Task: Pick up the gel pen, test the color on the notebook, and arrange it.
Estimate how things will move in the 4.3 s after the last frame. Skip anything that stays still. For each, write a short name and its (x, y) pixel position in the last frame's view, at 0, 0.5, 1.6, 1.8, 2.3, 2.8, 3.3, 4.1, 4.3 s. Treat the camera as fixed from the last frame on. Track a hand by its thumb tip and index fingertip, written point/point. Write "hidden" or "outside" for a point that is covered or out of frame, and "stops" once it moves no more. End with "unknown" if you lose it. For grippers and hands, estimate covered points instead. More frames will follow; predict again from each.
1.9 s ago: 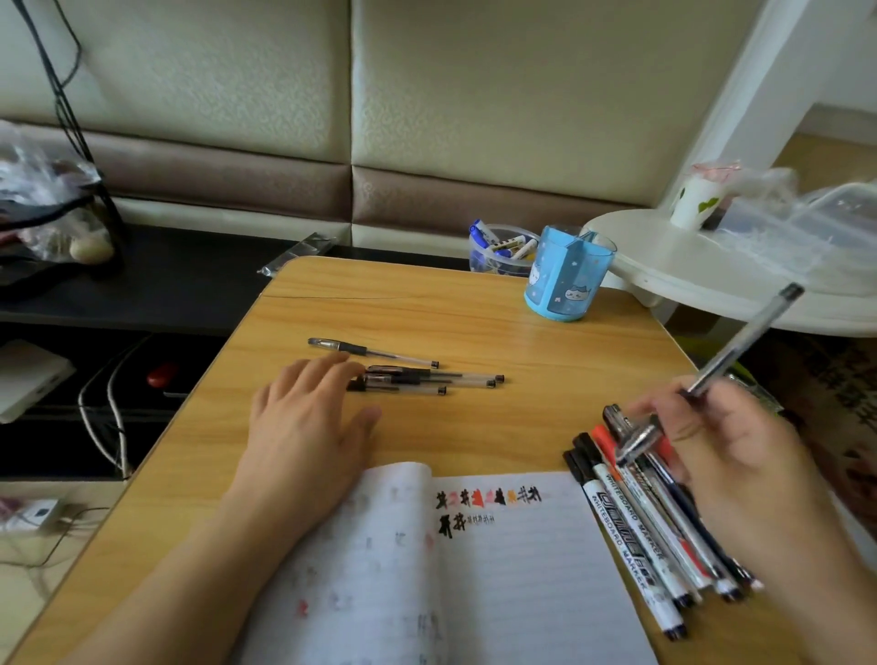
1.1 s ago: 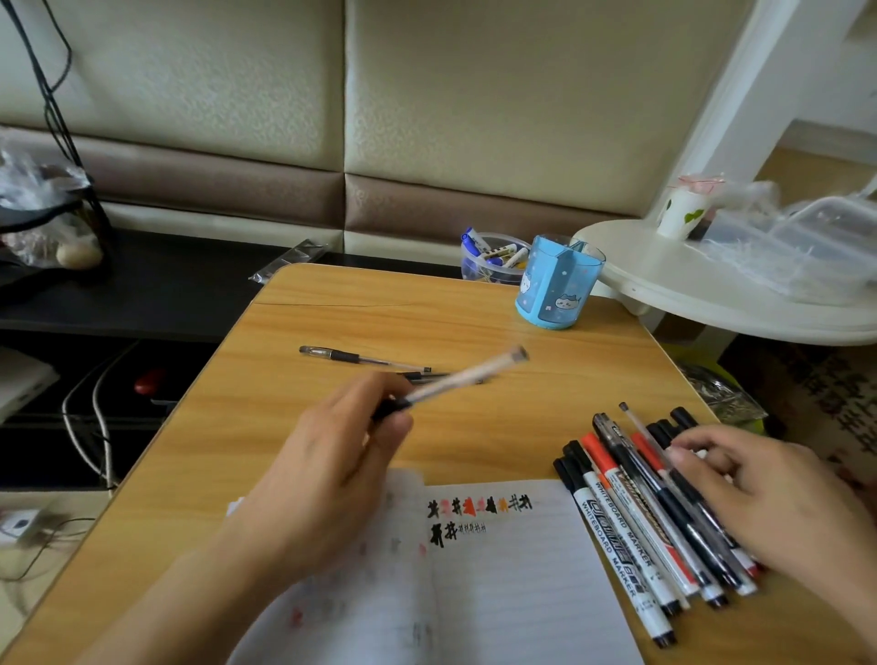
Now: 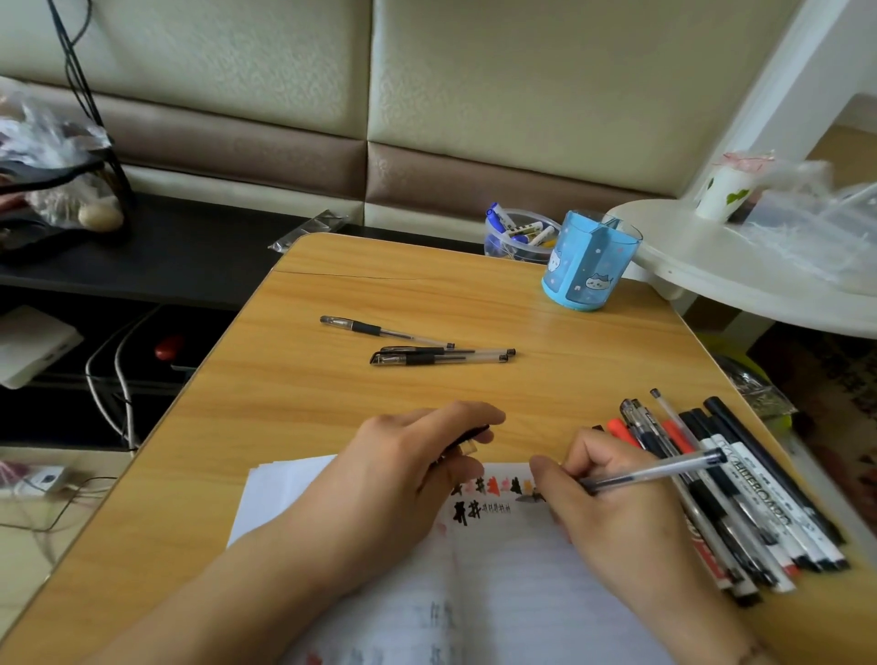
clear gel pen with black grip: (623, 479) (623, 478) (625, 475) (594, 481) (747, 462) (735, 479) hidden hidden hidden
clear gel pen with black grip: (438, 359) (438, 359) (438, 359) (438, 359) (438, 359) (438, 359) (437, 358) (575, 486) (628, 483)
left hand: (475, 459)/(506, 413) (476, 462)/(510, 425) (503, 469)/(505, 436) (499, 477)/(514, 451) (523, 513)/(528, 405) (509, 487)/(522, 444) (499, 479)/(511, 458) (519, 484)/(518, 492) (513, 552)/(500, 451)
right hand: (530, 462)/(573, 503) (524, 471)/(569, 509) (575, 469)/(550, 464) (539, 475)/(534, 480) (680, 469)/(669, 431) (750, 444)/(708, 428) (482, 371)/(482, 353) (516, 453)/(505, 467) (547, 467)/(534, 475)

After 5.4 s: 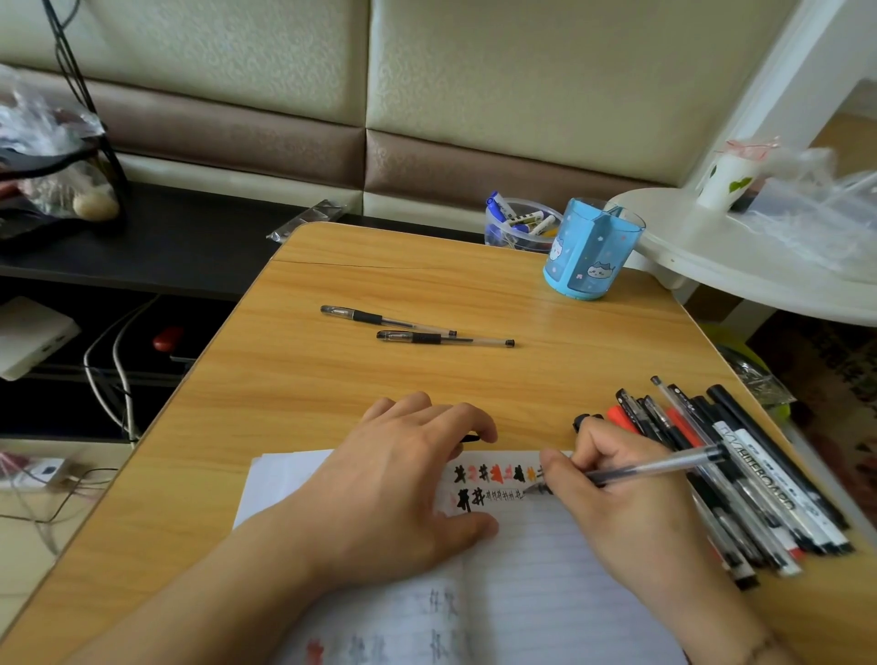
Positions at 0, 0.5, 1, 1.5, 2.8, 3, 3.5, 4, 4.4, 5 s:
clear gel pen with black grip: (626, 470) (652, 479) (651, 479) (615, 463) hidden hidden hidden hidden hidden hidden
clear gel pen with black grip: (445, 339) (445, 339) (445, 339) (445, 339) (445, 339) (444, 338) (535, 409) (623, 522) (607, 468) (597, 468)
left hand: (505, 527)/(500, 435) (461, 433)/(505, 399) (485, 446)/(525, 388) (484, 455)/(548, 393) (482, 537)/(523, 527) (451, 541)/(501, 525) (487, 423)/(483, 434) (528, 530)/(526, 478) (502, 526)/(471, 433) (500, 521)/(468, 435)
right hand: (537, 454)/(590, 496) (550, 452)/(560, 464) (561, 465)/(561, 460) (557, 493)/(527, 448) (529, 346)/(525, 323) (481, 351)/(488, 337) (611, 426)/(582, 404) (549, 483)/(543, 485) (517, 448)/(569, 493) (519, 454)/(567, 491)

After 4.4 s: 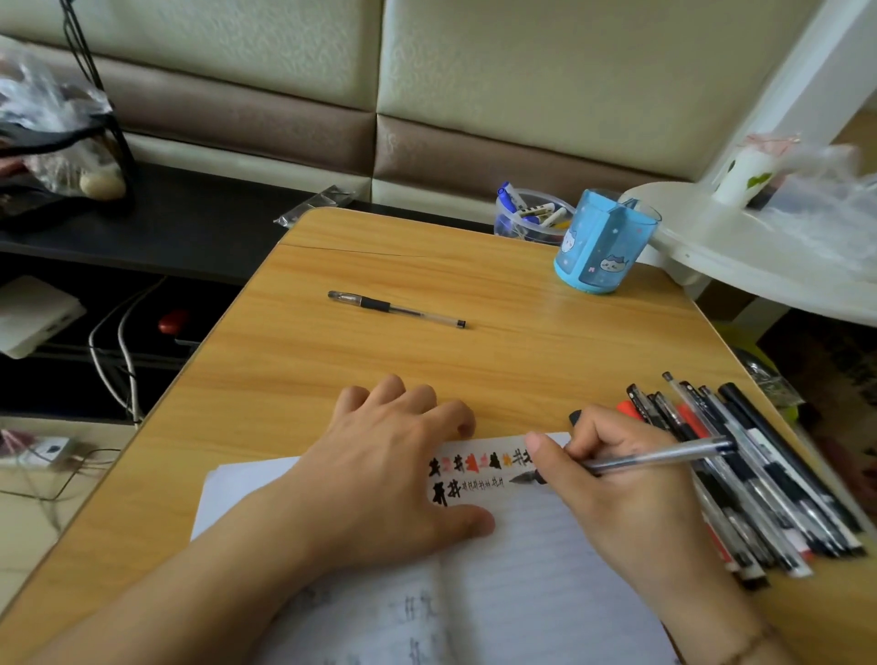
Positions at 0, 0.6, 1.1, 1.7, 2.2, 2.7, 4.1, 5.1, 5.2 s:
clear gel pen with black grip: (623, 462) (611, 463) (613, 460) (625, 449) (606, 439) (594, 464) hidden hidden hidden
clear gel pen with black grip: (396, 308) (396, 308) (396, 308) (396, 308) (396, 308) (396, 308) (396, 308) (596, 446) (601, 452)
left hand: (511, 518)/(480, 423) (509, 513)/(477, 425) (511, 512)/(479, 427) (471, 423)/(506, 336) (481, 440)/(533, 342) (484, 455)/(538, 330) (452, 425)/(447, 405) (505, 448)/(502, 463) (516, 474)/(511, 451)
right hand: (528, 440)/(580, 487) (528, 446)/(577, 485) (526, 438)/(582, 482) (558, 443)/(538, 428) (551, 434)/(530, 424) (527, 455)/(497, 434) (446, 338)/(455, 307) (554, 426)/(512, 438) (575, 428)/(534, 441)

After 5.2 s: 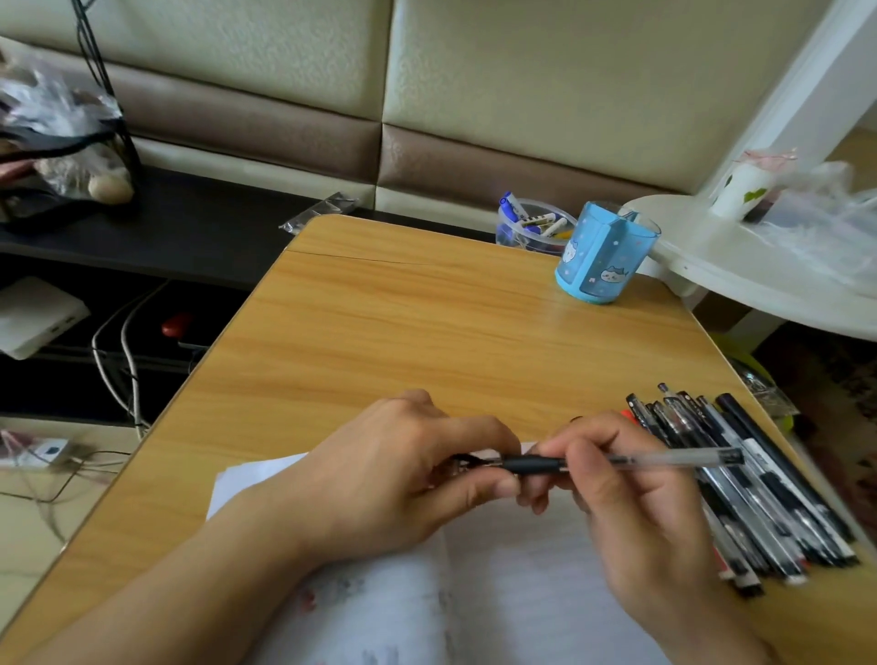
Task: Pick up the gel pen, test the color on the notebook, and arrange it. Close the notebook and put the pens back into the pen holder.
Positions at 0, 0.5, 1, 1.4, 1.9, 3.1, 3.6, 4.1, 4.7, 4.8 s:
clear gel pen with black grip: (603, 461) (621, 457) (620, 458) (620, 457) (633, 469) (737, 480) hidden hidden hidden hidden
blue and white notebook: (441, 562) (441, 562) (441, 562) (441, 562) (441, 562) (441, 562) (449, 549) (559, 542) (384, 286) (376, 274)
left hand: (521, 481)/(515, 458) (460, 457)/(490, 451) (465, 449)/(495, 434) (467, 449)/(493, 431) (479, 446)/(489, 413) (492, 492)/(452, 416) (375, 410)/(387, 383) (547, 562)/(571, 479) (433, 367)/(431, 323) (425, 364)/(421, 321)
right hand: (580, 437)/(539, 449) (548, 442)/(580, 488) (542, 444)/(579, 491) (548, 441)/(583, 487) (570, 439)/(550, 450) (687, 457)/(765, 513) (622, 572)/(606, 542) unknown

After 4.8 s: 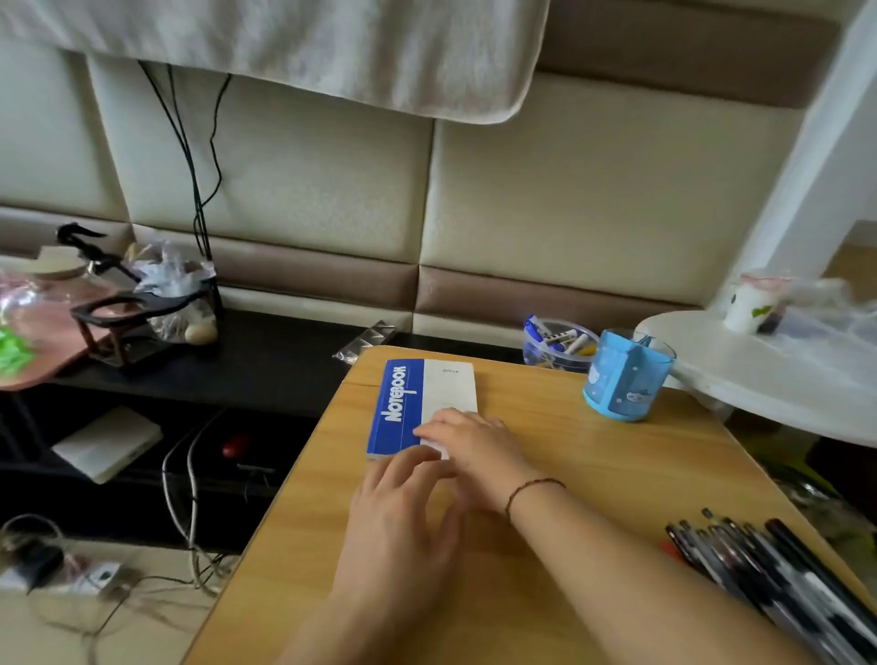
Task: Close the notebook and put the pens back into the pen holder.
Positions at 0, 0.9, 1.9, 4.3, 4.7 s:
blue pen holder: (628, 376) (608, 401) (532, 580) stops
bunch of black gel pens: (754, 583) (754, 583) (756, 624) hidden outside
left hand: (474, 499)/(468, 458) (457, 476)/(447, 442) (466, 513)/(475, 451) unknown
right hand: (425, 464)/(411, 425) (637, 428)/(646, 410) (701, 585)/(734, 514) unknown

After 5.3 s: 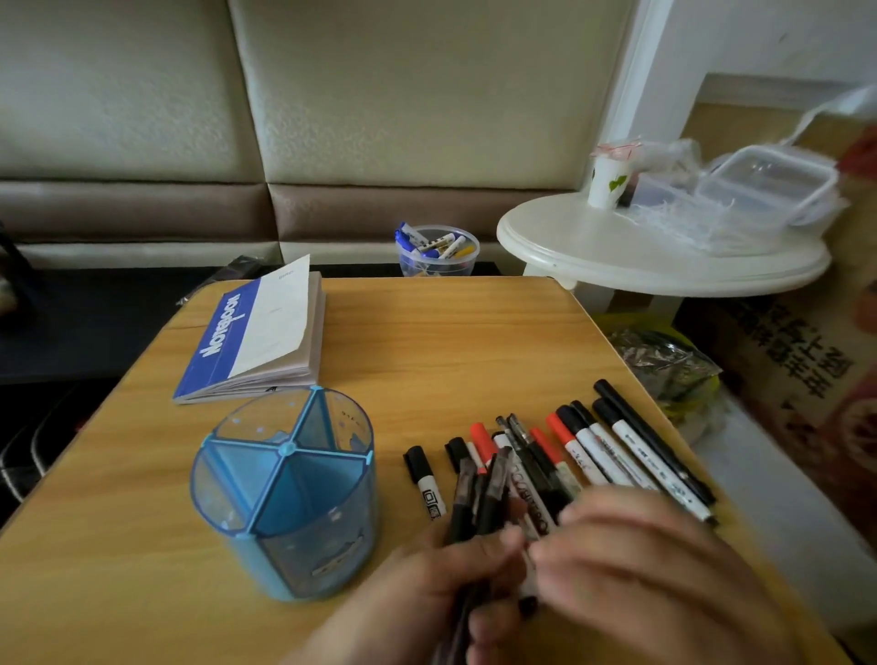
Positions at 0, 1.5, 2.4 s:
bunch of black gel pens: (473, 555) (468, 565) (475, 575)
left hand: (536, 552)/(544, 539) (524, 534)/(548, 514) (543, 543)/(555, 545)
right hand: (544, 602)/(497, 544) (502, 484)/(542, 482) (523, 552)/(514, 563)

